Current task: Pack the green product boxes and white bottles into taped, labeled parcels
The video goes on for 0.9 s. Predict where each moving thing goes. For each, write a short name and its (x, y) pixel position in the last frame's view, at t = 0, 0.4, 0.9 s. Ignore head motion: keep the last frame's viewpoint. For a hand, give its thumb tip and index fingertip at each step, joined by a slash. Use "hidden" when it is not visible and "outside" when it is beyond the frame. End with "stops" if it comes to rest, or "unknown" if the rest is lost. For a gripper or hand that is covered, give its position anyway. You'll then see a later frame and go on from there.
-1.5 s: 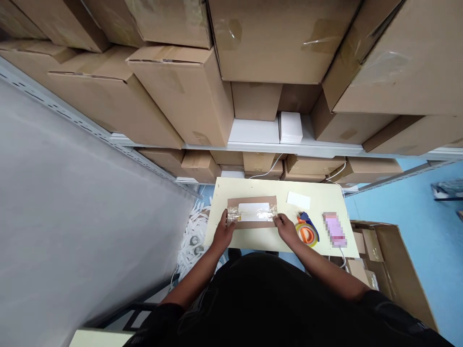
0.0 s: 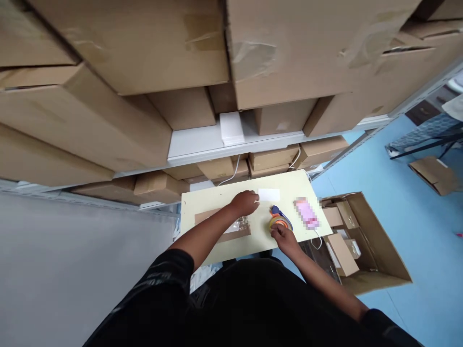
left hand: (257, 203)/(258, 203) (274, 199)/(275, 196) (270, 194)/(270, 196)
right hand: (271, 230)/(270, 230) (304, 227)/(301, 228) (304, 221)/(301, 221)

